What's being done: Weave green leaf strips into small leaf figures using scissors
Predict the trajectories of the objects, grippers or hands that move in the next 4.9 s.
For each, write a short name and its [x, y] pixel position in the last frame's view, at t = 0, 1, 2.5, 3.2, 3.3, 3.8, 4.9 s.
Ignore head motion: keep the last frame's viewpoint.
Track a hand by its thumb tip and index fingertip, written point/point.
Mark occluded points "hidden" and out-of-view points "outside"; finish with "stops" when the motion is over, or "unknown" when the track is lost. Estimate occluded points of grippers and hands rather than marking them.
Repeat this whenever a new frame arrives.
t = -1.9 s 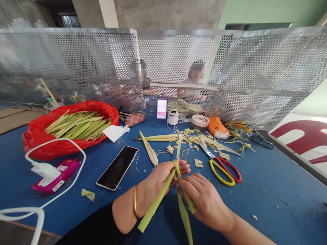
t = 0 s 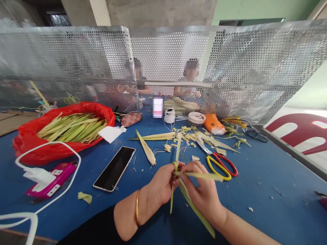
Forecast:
partly woven green leaf strips: [177, 171] [180, 170] [189, 175] [189, 175] [190, 176] [190, 176] [187, 174]
right hand: [184, 174]/[181, 176] [190, 164]/[190, 168] [193, 164]/[192, 170] [195, 165]/[194, 170] [195, 166]/[194, 170] [191, 167]/[198, 176] [188, 173]/[184, 169]

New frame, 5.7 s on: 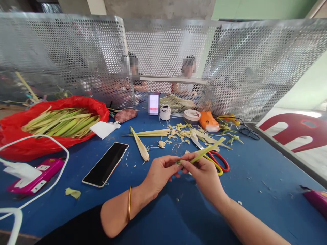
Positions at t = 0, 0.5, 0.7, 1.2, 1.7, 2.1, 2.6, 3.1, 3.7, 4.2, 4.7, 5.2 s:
partly woven green leaf strips: [180, 163] [179, 160] [178, 159] [178, 160] [179, 161] [180, 161] [183, 170] [196, 199] [188, 174] [187, 176] [183, 167] [176, 156]
left hand: [185, 165]/[184, 160] [180, 161]/[179, 158] [179, 161]/[177, 158] [180, 161]/[178, 158] [181, 164]/[180, 160] [182, 167]/[180, 162] [185, 173]/[184, 170] [194, 206]/[197, 202] [190, 183]/[193, 183] [193, 186]/[194, 185] [189, 174]/[189, 174] [181, 161]/[181, 163]
right hand: [180, 161]/[181, 160] [204, 151]/[196, 153] [192, 154]/[190, 160] [185, 163]/[186, 173] [185, 165]/[189, 175] [184, 162]/[185, 162] [184, 162]/[185, 169] [191, 151]/[192, 159] [189, 153]/[187, 153] [182, 159]/[181, 164] [187, 156]/[184, 158] [186, 153]/[185, 152]

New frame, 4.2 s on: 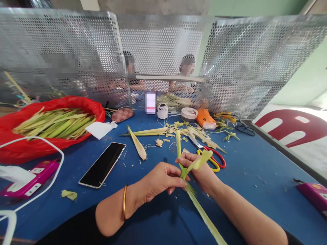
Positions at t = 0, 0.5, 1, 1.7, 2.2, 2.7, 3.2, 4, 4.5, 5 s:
partly woven green leaf strips: [184, 174] [180, 165] [173, 154] [170, 153] [169, 153] [171, 154] [170, 155] [175, 164] [178, 168] [181, 175]
left hand: [190, 183]/[191, 182] [186, 172]/[186, 172] [178, 159]/[178, 161] [177, 157]/[178, 157] [175, 153]/[176, 155] [173, 154]/[174, 155] [178, 156]/[174, 159] [181, 162]/[180, 168] [182, 169]/[181, 173] [185, 171]/[184, 178]
right hand: [179, 157]/[178, 162] [184, 154]/[181, 156] [183, 151]/[182, 151] [168, 171]/[175, 182] [166, 174]/[167, 185] [181, 160]/[181, 160] [179, 166]/[183, 174] [179, 157]/[180, 165] [185, 153]/[187, 161] [183, 156]/[184, 163]

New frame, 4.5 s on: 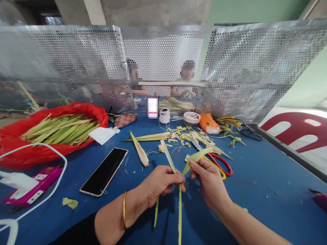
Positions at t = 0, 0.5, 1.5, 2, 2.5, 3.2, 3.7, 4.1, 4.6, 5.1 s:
partly woven green leaf strips: [181, 176] [184, 184] [186, 192] [180, 173] [183, 180] [188, 194] [187, 195] [173, 164] [176, 167] [174, 167]
left hand: [186, 177]/[185, 182] [189, 179]/[188, 187] [193, 197]/[194, 207] [182, 164]/[186, 175] [188, 178]/[188, 184] [197, 193]/[196, 202] [198, 192]/[195, 205] [180, 165]/[180, 160] [183, 167]/[184, 164] [180, 165]/[180, 161]
right hand: [189, 160]/[191, 168] [187, 164]/[188, 171] [183, 168]/[187, 174] [186, 160]/[188, 175] [181, 168]/[188, 174] [178, 175]/[181, 183] [182, 169]/[185, 173] [175, 178]/[174, 178] [174, 180]/[176, 190] [172, 183]/[175, 196]

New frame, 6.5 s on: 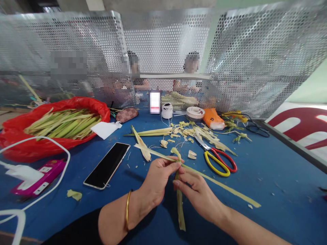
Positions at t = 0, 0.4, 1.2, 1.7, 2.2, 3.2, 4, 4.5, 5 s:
partly woven green leaf strips: [180, 164] [178, 161] [177, 163] [179, 162] [186, 174] [189, 182] [180, 167] [182, 167] [182, 170]
left hand: [183, 162]/[182, 164] [182, 157]/[183, 161] [180, 156]/[180, 162] [179, 155]/[185, 166] [190, 173]/[191, 182] [196, 187]/[194, 198] [184, 158]/[180, 166] [189, 164]/[185, 166] [190, 169]/[185, 169]
right hand: [174, 180]/[178, 194] [186, 166]/[185, 162] [189, 170]/[183, 170] [201, 148]/[188, 162] [185, 162]/[190, 171] [183, 166]/[187, 171] [184, 169]/[181, 169] [185, 164]/[184, 171] [186, 163]/[185, 173]

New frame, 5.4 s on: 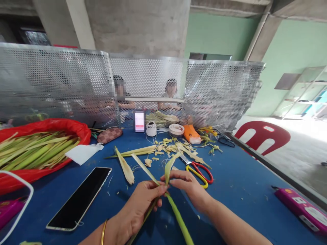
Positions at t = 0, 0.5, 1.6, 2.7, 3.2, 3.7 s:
partly woven green leaf strips: [166, 189] [167, 196] [158, 177] [158, 179] [163, 188] [168, 197]
left hand: [171, 185]/[168, 190] [173, 193]/[172, 193] [163, 177]/[161, 176] [163, 175]/[163, 177] [168, 186]/[168, 187] [172, 198]/[173, 201]
right hand: [169, 183]/[163, 183] [169, 177]/[171, 183] [166, 183]/[170, 189] [162, 187]/[168, 201] [167, 178]/[170, 188] [167, 179]/[171, 186]

